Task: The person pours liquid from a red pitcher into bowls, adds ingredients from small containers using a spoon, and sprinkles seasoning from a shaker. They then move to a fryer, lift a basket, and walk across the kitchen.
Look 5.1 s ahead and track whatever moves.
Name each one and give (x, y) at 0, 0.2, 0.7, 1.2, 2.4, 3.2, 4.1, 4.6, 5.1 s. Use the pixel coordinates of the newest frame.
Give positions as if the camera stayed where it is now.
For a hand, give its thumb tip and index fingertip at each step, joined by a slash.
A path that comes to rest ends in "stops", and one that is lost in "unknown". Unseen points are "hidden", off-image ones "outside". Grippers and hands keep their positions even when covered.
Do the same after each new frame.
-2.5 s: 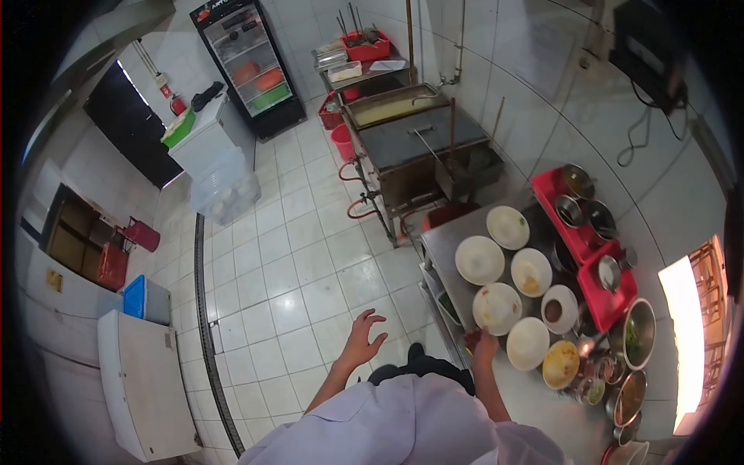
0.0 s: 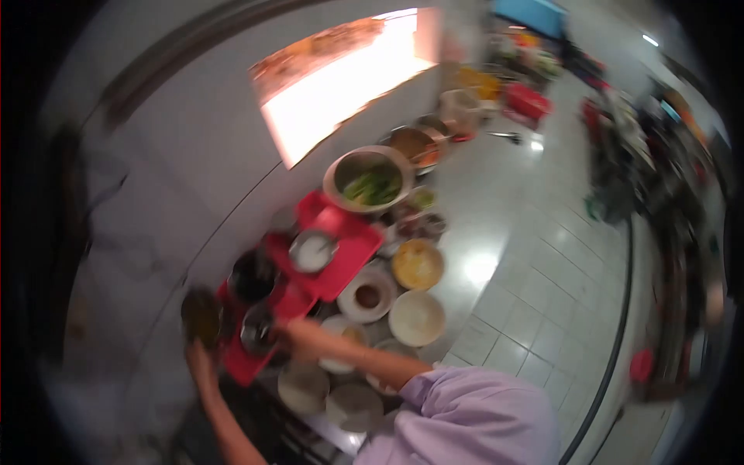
steel pot of yellow oil: (201, 315) (201, 335) (250, 417) (273, 416) (302, 382) (302, 412) (332, 397) (359, 378) (377, 355)
metal oil spoon: hidden hidden (243, 402) (273, 413) (323, 369) (331, 422) (361, 409) (394, 380) (415, 350)
left hand: (215, 339)/(212, 335) (195, 358)/(199, 349) (246, 439)/(247, 431) (275, 433)/(269, 427) (298, 400)/(296, 395) (299, 428)/(296, 424) (329, 417)/(322, 410) (354, 397)/(350, 393) (371, 375)/(366, 372)
right hand: (281, 346)/(272, 337) (261, 329)/(254, 318) (232, 396)/(230, 388) (275, 388)/(280, 391) (347, 356)/(343, 358) (346, 403)/(347, 406) (380, 383)/(378, 388) (422, 372)/(414, 370) (432, 318)/(428, 326)

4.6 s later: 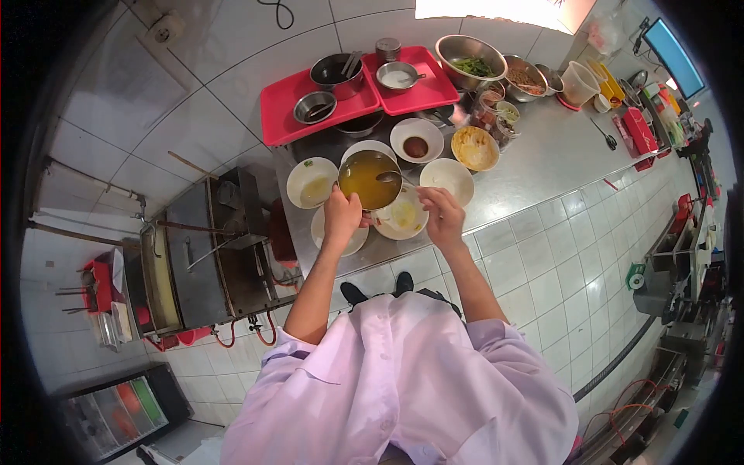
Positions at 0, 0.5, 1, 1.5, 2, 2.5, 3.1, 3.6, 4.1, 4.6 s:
steel pot of yellow oil: (370, 180) (397, 170) (400, 163) (354, 146) (266, 93) (283, 89) stops
metal oil spoon: (401, 181) (433, 176) (458, 162) (374, 122) (273, 72) (292, 73) stops
small steel bowl of brown sauce: (315, 108) (315, 108) (315, 108) (315, 108) (315, 108) (315, 108) (299, 142) (282, 191) (303, 179) (312, 184)
small metal sauce spoon: (321, 109) (321, 109) (321, 109) (321, 109) (321, 109) (323, 109) (305, 135) (307, 175) (314, 181) (327, 178)
left hand: (353, 194)/(351, 193) (381, 183)/(378, 182) (384, 176)/(384, 175) (328, 161)/(344, 165) (253, 105)/(264, 109) (275, 97)/(281, 104) (282, 148)/(278, 158) (273, 203)/(269, 211) (291, 193)/(288, 200) (301, 198)/(297, 205)
right hand: (429, 194)/(423, 188) (466, 157)/(458, 166) (486, 178)/(480, 171) (445, 108)/(450, 103) (387, 130)/(392, 124) (332, 107)/(340, 102) (318, 131)/(329, 138) (320, 170)/(329, 177) (327, 175)/(336, 183) (341, 174)/(347, 177)

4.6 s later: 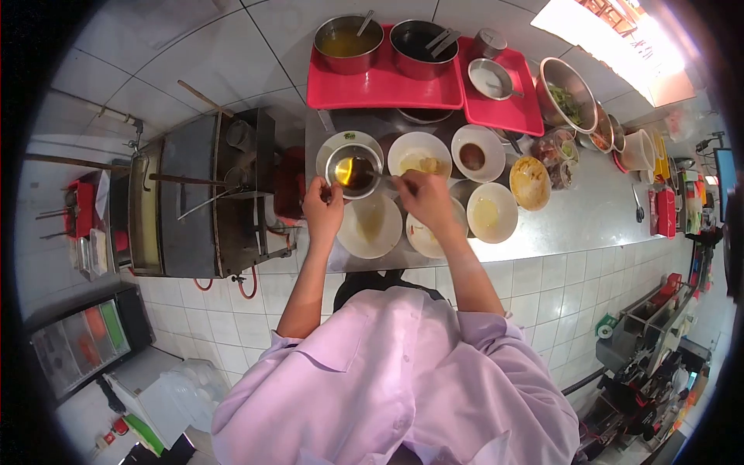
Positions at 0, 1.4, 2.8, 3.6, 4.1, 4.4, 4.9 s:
small steel bowl of brown sauce: (353, 171) (430, 206) (380, 76) stops
small metal sauce spoon: (379, 177) (439, 218) (387, 78) (390, 87) stops
small steel bowl of white seasoning: (489, 79) (489, 79) (488, 79) (440, 134) (503, 81) stops
small metal seasoning spoon: (501, 88) (501, 88) (504, 80) (461, 120) (498, 94) (513, 83) (513, 83)
steel pot of dark soy sauce: (423, 48) (423, 48) (423, 48) (423, 48) (423, 48) (423, 45) (422, 23)
metal measuring spoon: (445, 43) (445, 43) (445, 43) (445, 43) (445, 43) (446, 44) (446, 15)
metal measuring spoon: (437, 40) (437, 40) (437, 40) (437, 40) (437, 40) (437, 39) (434, 12)
left hand: (336, 184)/(330, 192) (408, 213)/(399, 221) (359, 77)/(355, 85) (397, 134)/(391, 145) (331, 149)/(337, 161) (320, 135)/(329, 144) (384, 19)/(386, 36)
right hand: (398, 180)/(402, 182) (453, 224)/(457, 232) (496, 91)/(496, 88) (467, 146)/(466, 130) (488, 70)/(510, 77) (443, 56)/(444, 55) (455, 36)/(448, 31)

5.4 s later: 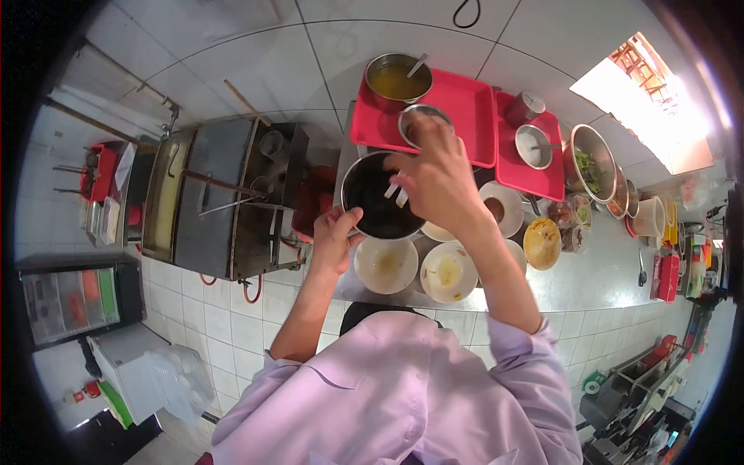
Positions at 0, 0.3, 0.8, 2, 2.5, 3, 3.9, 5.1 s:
steel pot of dark soy sauce: (381, 195) (361, 225) (334, 217) (390, 203) (395, 202) (391, 220) (344, 235) (405, 232)
metal measuring spoon: (403, 195) (354, 225) (377, 204) (441, 216) (463, 226) (409, 232) (358, 255) (422, 260)
metal measuring spoon: (393, 188) (372, 193) (343, 200) (415, 188) (419, 193) (421, 213) (397, 264) (435, 278)
left hand: (358, 208)/(356, 209) (338, 239)/(334, 238) (319, 242)/(316, 244) (374, 221)/(368, 226) (377, 221)/(369, 228) (372, 244)/(367, 248) (323, 260)/(323, 263) (380, 250)/(379, 247)
right hand: (406, 175)/(407, 157) (361, 222)/(361, 211) (386, 201)/(390, 196) (457, 214)/(457, 216) (474, 241)/(480, 241) (417, 211)/(426, 199) (433, 252)/(424, 258) (467, 281)/(458, 276)

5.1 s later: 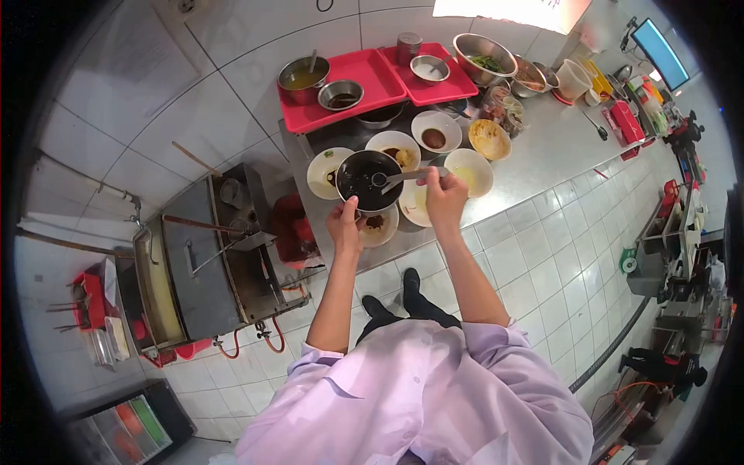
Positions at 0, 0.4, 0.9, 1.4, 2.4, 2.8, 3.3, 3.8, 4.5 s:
steel pot of dark soy sauce: (369, 181) (378, 170) (402, 157) (420, 152) (409, 130) (415, 123) (425, 120) (387, 57) (360, 61)
metal measuring spoon: (391, 186) (399, 175) (427, 160) (445, 154) (436, 132) (444, 125) (451, 123) (409, 53) (376, 55)
metal measuring spoon: (402, 177) (445, 189) (431, 159) (450, 160) (496, 166) (497, 140) (457, 111) (404, 57) (376, 61)
left hand: (353, 198)/(352, 200) (366, 180)/(364, 183) (399, 165)/(398, 169) (417, 156)/(415, 158) (411, 129)/(409, 139) (410, 126)/(412, 132) (415, 121)/(416, 131) (372, 56)/(378, 66) (308, 91)/(319, 90)
right hand: (431, 169)/(424, 173) (471, 192)/(467, 186) (458, 159)/(455, 151) (471, 147)/(466, 147) (519, 178)/(517, 168) (536, 146)/(524, 142) (481, 103)/(478, 95) (409, 53)/(406, 48) (422, 60)/(447, 53)

